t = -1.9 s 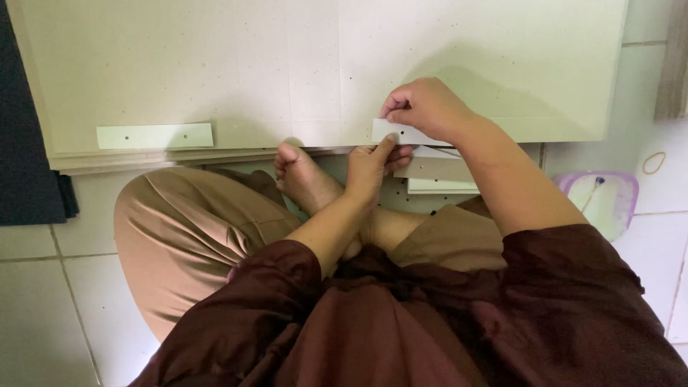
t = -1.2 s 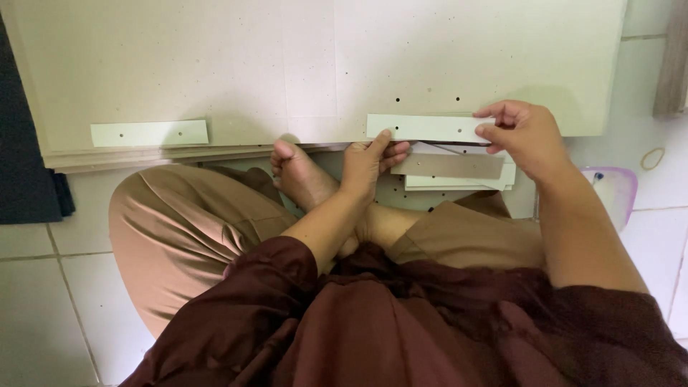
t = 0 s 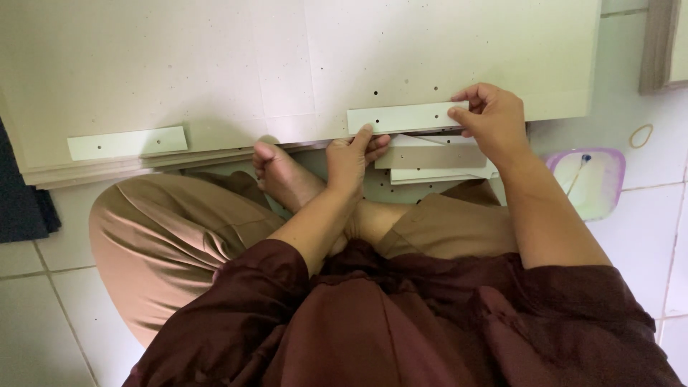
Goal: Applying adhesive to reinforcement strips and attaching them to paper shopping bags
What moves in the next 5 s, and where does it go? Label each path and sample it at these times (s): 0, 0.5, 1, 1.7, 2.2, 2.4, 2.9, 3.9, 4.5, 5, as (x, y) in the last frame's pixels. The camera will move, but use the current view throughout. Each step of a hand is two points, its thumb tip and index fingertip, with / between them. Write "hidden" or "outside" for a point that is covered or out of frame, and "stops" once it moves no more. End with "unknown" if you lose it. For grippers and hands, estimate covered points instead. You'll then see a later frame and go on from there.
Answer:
white reinforcement strip: (407, 118) (409, 117) (405, 116) (413, 109) (418, 100) (416, 102) (421, 102) (424, 95) (395, 102) (417, 89)
navy POLO paper bag sheet: (301, 62) (301, 62) (301, 62) (301, 62) (301, 62) (301, 62) (301, 62) (301, 62) (301, 62) (253, 4)
left hand: (366, 129)/(372, 133) (366, 129)/(374, 132) (368, 126)/(371, 132) (407, 152)/(413, 110) (405, 152)/(414, 105) (391, 159)/(396, 108) (390, 154)/(401, 109) (385, 145)/(401, 103) (353, 113)/(347, 80) (88, 136)/(70, 133)
right hand: (452, 114)/(456, 100) (451, 113)/(455, 102) (441, 113)/(437, 115) (446, 120)/(435, 105) (436, 140)/(427, 104) (440, 141)/(428, 104) (438, 140)/(436, 89) (427, 128)/(450, 96) (425, 123)/(445, 80) (445, 106)/(453, 76)

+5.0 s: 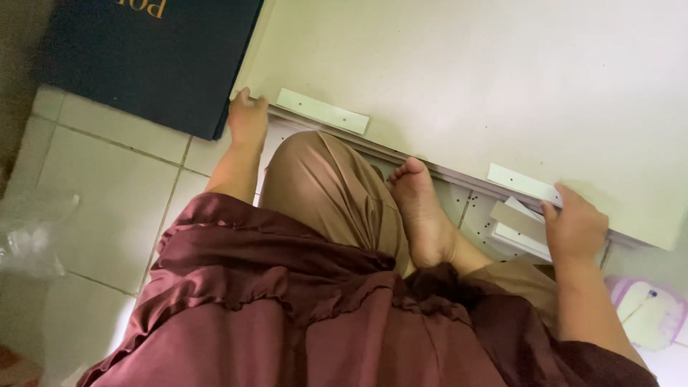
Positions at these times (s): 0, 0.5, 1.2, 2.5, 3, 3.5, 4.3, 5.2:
white reinforcement strip: (526, 185) (566, 138) (521, 189) hidden hidden (576, 212) stops
navy POLO paper bag sheet: (468, 81) (446, 43) (538, 54) (531, 67) (518, 71) (508, 63) (528, 2) outside
left hand: (262, 99)/(247, 91) (233, 76)/(273, 82) (389, 67)/(398, 62) (424, 105)/(412, 102) (424, 107)/(414, 104) (416, 107)/(410, 111) (423, 98)/(418, 83) (410, 98)/(406, 79)
right hand: (546, 206)/(563, 187) (618, 158)/(621, 155) (553, 200)/(558, 194) (561, 166)/(583, 140) (544, 168)/(575, 143) (524, 151)/(554, 121) (444, 7)/outside outside

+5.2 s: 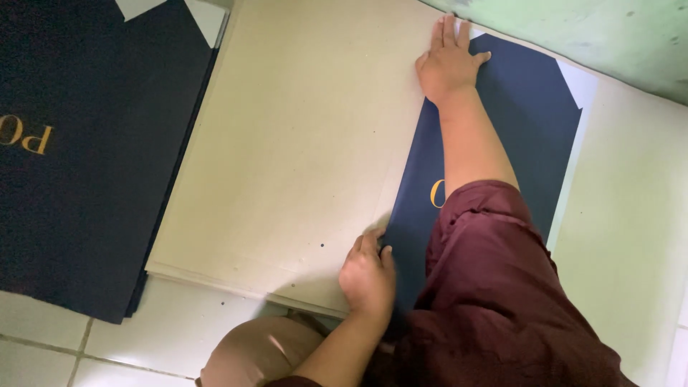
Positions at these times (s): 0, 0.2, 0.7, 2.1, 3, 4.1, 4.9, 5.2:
white reinforcement strip: (564, 374) (564, 374) (564, 374) (564, 374) (523, 354) hidden hidden hidden
navy POLO paper bag sheet: (511, 167) (513, 174) (501, 217) (504, 239) (487, 202) (457, 199) (417, 182) (418, 181)
left hand: (386, 254)/(380, 231) (384, 257)/(380, 235) (388, 261)/(379, 248) (400, 219)/(411, 185) (375, 222)/(374, 203) (453, 262)/(453, 277) (424, 269)/(412, 267) (428, 271)/(414, 273)
right hand: (429, 54)/(442, 21) (426, 71)/(440, 38) (390, 229)/(393, 196) (351, 380)/(351, 345) (515, 362)/(519, 367) (499, 373)/(502, 352) (461, 331)/(491, 312) (463, 307)/(497, 288)

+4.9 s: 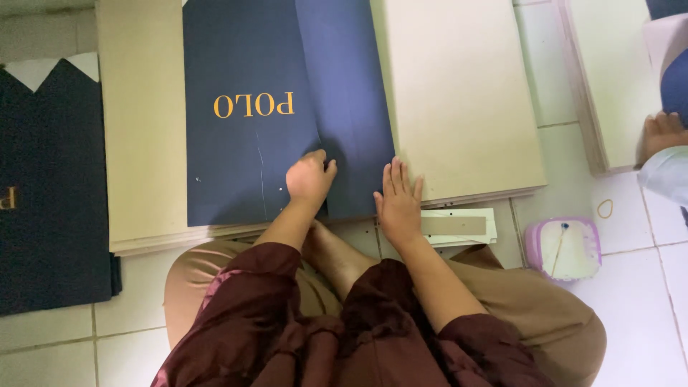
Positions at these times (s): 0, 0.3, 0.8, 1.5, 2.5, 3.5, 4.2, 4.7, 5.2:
navy POLO paper bag sheet: (285, 102) (288, 103) (286, 98) (286, 100) (296, 108) (270, 116) (272, 130) (287, 142) outside
left hand: (331, 165)/(322, 168) (333, 164)/(321, 169) (334, 160)/(322, 167) (332, 162)/(330, 131) (335, 162)/(332, 134) (320, 174)/(321, 150) (254, 169)/(241, 158) (208, 219)/(200, 209) outside
right hand: (375, 192)/(387, 165) (373, 177)/(388, 148) (370, 125)/(383, 94) (355, 80)/(367, 45) (347, 25)/(364, 2) (358, 146)/(370, 116) (400, 205)/(403, 191) (407, 200)/(409, 185) (355, 352)/(337, 330)

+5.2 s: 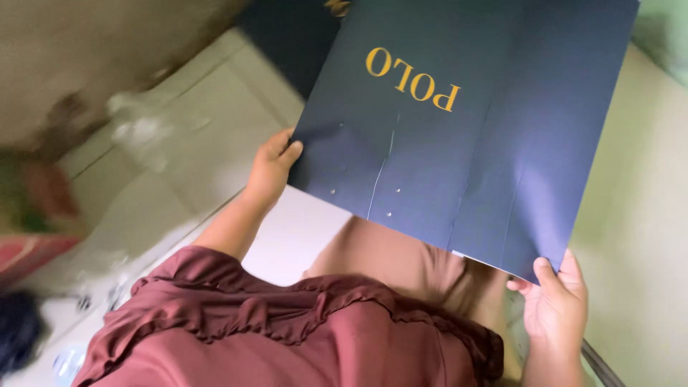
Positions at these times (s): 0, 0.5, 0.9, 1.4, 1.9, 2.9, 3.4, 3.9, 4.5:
navy POLO paper bag sheet: (457, 108) (250, 195) (212, 180) (273, 63) stops
cream-backed unfolded bag sheet: (640, 226) (640, 226) (640, 226) (640, 226) (640, 226) (681, 185) outside outside outside
left hand: (297, 148)/(305, 132) (196, 290)/(199, 284) (186, 289)/(181, 287) (206, 275)/(175, 259) (273, 221)/(258, 198) (438, 111)/(452, 100) (481, 35)/(493, 36) (415, 25)/(421, 23) (480, 25)/(485, 26)
right hand: (542, 262)/(542, 235) (373, 238)/(374, 215) (351, 220)/(350, 188) (353, 199)/(355, 166) (566, 229)/(582, 204) (640, 270)/(638, 274) outside (603, 327)/(609, 317) (629, 318)/(625, 314)

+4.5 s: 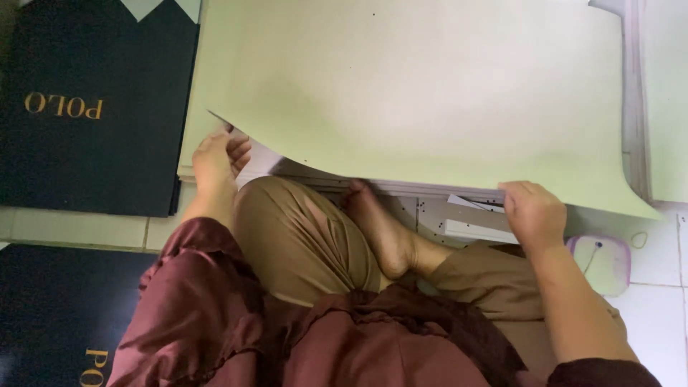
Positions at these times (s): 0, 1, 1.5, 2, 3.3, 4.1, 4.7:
cream-backed unfolded bag sheet: (419, 81) (429, 95) (412, 93) (389, 97) (430, 100) (431, 106) (458, 111)
left hand: (221, 135)/(226, 131) (241, 138)/(234, 126) (225, 125)/(219, 118) (280, 128)/(289, 130) (313, 158)/(304, 127) (444, 180)/(436, 186) (465, 195)/(456, 189)
right hand: (509, 191)/(504, 191) (522, 178)/(518, 173) (314, 173)/(313, 148) (313, 136)/(314, 139) (291, 118)/(288, 107) (495, 200)/(497, 181) (483, 189)/(485, 189)

